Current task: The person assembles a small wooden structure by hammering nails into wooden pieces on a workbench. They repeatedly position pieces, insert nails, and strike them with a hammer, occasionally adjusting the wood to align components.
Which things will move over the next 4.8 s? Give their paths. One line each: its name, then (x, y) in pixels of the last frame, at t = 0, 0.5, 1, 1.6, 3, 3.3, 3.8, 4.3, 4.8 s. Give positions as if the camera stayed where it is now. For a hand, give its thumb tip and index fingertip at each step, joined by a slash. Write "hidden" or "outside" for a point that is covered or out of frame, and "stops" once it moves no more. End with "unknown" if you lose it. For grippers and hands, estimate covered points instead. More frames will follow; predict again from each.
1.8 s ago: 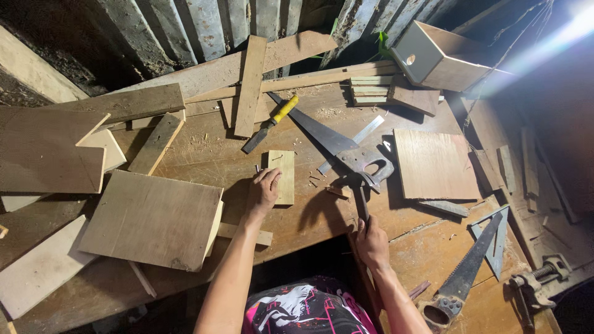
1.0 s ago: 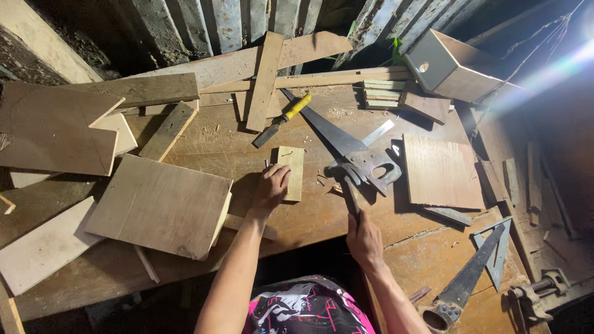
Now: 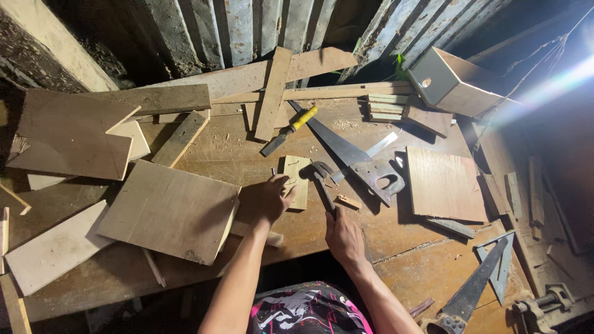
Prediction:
claw hammer: (327, 197) (338, 188) (330, 191) (340, 183) (345, 221) (347, 222) (348, 209) (354, 212) (357, 211)
small wooden block with nails: (297, 183) (300, 183) (300, 181) (296, 181) (301, 177) (300, 180) (303, 182) (303, 182) (307, 171)
left hand: (295, 187)/(289, 179) (307, 211)/(289, 185) (303, 210)/(286, 185) (301, 210)/(283, 184) (301, 194)/(281, 175) (306, 198)/(282, 179) (311, 214)/(288, 184) (306, 208)/(289, 186) (320, 196)/(287, 172)
right hand: (328, 214)/(333, 213) (336, 207)/(342, 204) (329, 212)/(337, 209) (334, 207)/(342, 205) (346, 239)/(351, 238) (344, 240)/(349, 241) (352, 212)/(346, 223) (354, 212)/(346, 222) (356, 214)/(350, 226)

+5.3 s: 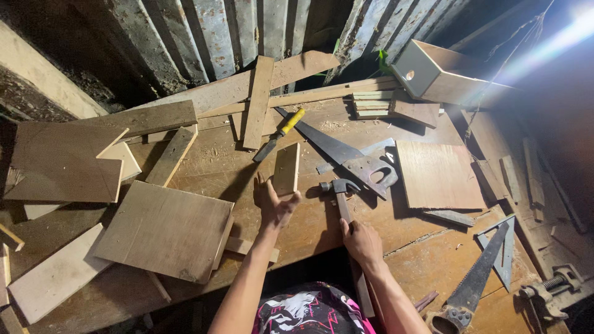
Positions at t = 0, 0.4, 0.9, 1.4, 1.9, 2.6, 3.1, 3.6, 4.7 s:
small wooden block with nails: (287, 170) (276, 214) (275, 234) (283, 224) (304, 204) (314, 202) (329, 188) (331, 189) (259, 172)
plywood panel with attached wooden strips: (166, 231) (166, 231) (164, 232) (160, 228) (159, 207) (216, 194) (211, 189) (217, 190) (256, 245)
left hand: (307, 195)/(264, 175) (290, 259)/(254, 222) (217, 263)/(192, 248) (211, 273)/(193, 250) (190, 230)/(191, 216) (182, 184)/(160, 160) (208, 219)/(209, 218) (183, 221)/(168, 216) (248, 225)/(237, 217)
right hand: (342, 219)/(351, 229) (282, 236)/(279, 237) (290, 248)/(287, 245) (297, 240)/(293, 237) (314, 223)/(309, 225) (325, 221)/(317, 222) (343, 205)/(334, 198) (343, 208)/(335, 197) (270, 193)/(267, 184)

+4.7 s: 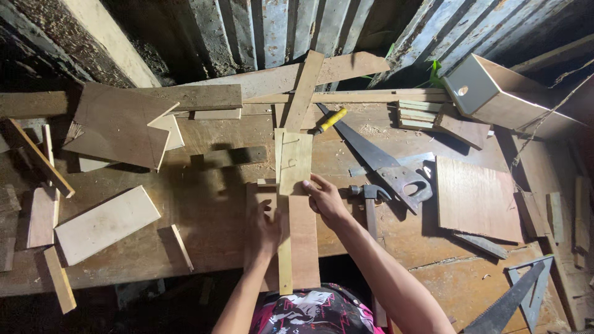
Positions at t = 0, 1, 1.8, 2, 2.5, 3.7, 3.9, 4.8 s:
small wooden block with nails: (296, 163) (343, 128) (325, 217) (307, 226) (298, 226) (292, 214) (290, 216) (288, 223)
plywood panel with attached wooden strips: (283, 232) (265, 191) (233, 170) (229, 170) (231, 179) (255, 147) stops
left hand: (279, 212)/(269, 203) (273, 195)/(270, 190) (248, 194)/(249, 187) (246, 194)/(248, 186) (206, 221)/(206, 208) (246, 182)/(247, 185) stops
right hand: (304, 184)/(302, 175) (348, 150)/(341, 150) (345, 216)/(340, 222) (326, 225)/(321, 231) (316, 223)/(315, 220) (287, 250)/(315, 212) (286, 252)/(313, 213) (282, 261)/(309, 223)

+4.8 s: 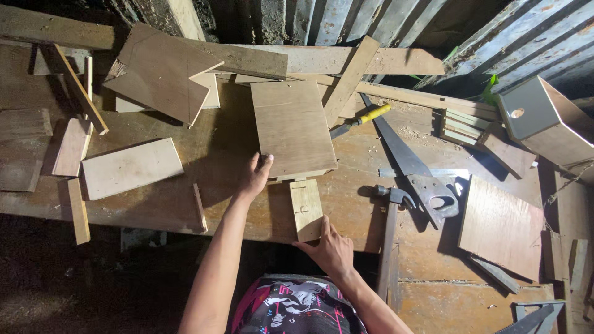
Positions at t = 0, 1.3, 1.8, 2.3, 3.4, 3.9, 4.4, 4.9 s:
claw hammer: (390, 230) (390, 230) (390, 230) (392, 229) (349, 206) (340, 209) (341, 206) (336, 209)
left hand: (271, 157)/(271, 161) (300, 199)/(294, 210) (300, 199)/(293, 211) (301, 200)/(291, 212) (299, 200)/(292, 212) (287, 188)/(278, 196) (271, 150)/(269, 159) (270, 151)/(269, 154)
right hand: (295, 246)/(328, 215) (293, 240)/(327, 209) (346, 228)/(363, 215) (379, 240)/(388, 246) (346, 228)/(355, 218) (339, 229)/(347, 219) stops

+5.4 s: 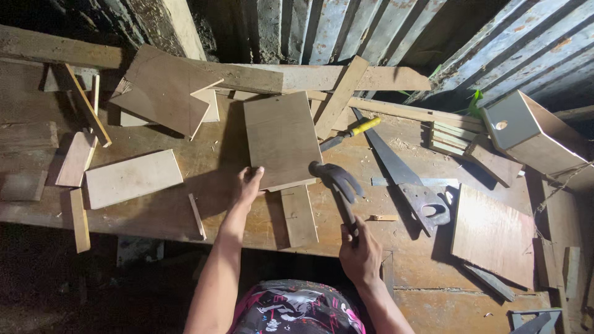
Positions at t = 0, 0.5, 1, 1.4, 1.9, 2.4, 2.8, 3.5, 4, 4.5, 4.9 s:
claw hammer: (345, 206) (320, 217) (316, 214) (317, 224) (361, 210) (361, 218) stops
small wooden block with nails: (299, 215) (299, 215) (299, 215) (299, 215) (299, 215) (309, 216) (293, 213) (293, 206) stops
left hand: (262, 169)/(259, 171) (262, 169)/(254, 168) (264, 167)/(257, 168) (259, 177)/(259, 183) (263, 179)/(263, 184) (262, 180)/(259, 185) (263, 181)/(262, 185) (264, 179)/(260, 193) (294, 211)/(288, 221) (293, 208)/(286, 217) (286, 199)/(272, 187)
right hand: (343, 230)/(354, 218) (330, 238)/(335, 227) (323, 235)/(328, 225) (322, 244)/(328, 235) (355, 219)/(366, 211) (319, 231)/(315, 221) (291, 241)/(302, 213) (287, 236)/(300, 209) stops

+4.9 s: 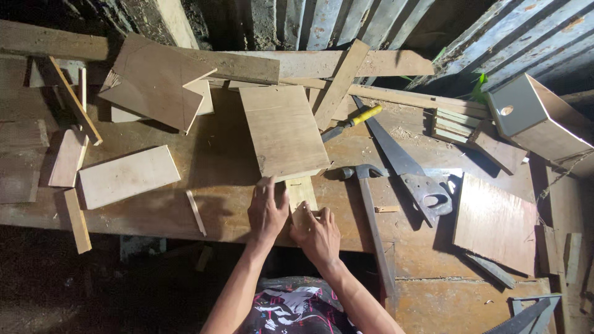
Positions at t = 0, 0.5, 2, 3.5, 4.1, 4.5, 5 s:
claw hammer: (371, 215) (371, 215) (371, 215) (336, 233) (343, 228) (347, 229) (355, 224)
small wooden block with nails: (302, 198) (304, 207) (303, 212) (304, 213) (307, 211) stops
left hand: (290, 191)/(275, 179) (283, 220)/(281, 174) (300, 245)/(292, 188) (308, 246)/(295, 188) (308, 244)/(296, 186) (307, 243)/(296, 187) (306, 238)/(295, 189)
right hand: (292, 228)/(306, 201) (294, 237)/(305, 203) (351, 214)/(367, 203) (346, 244)/(344, 225) (349, 244)/(352, 225) (353, 244)/(356, 225) (359, 240)/(365, 226)

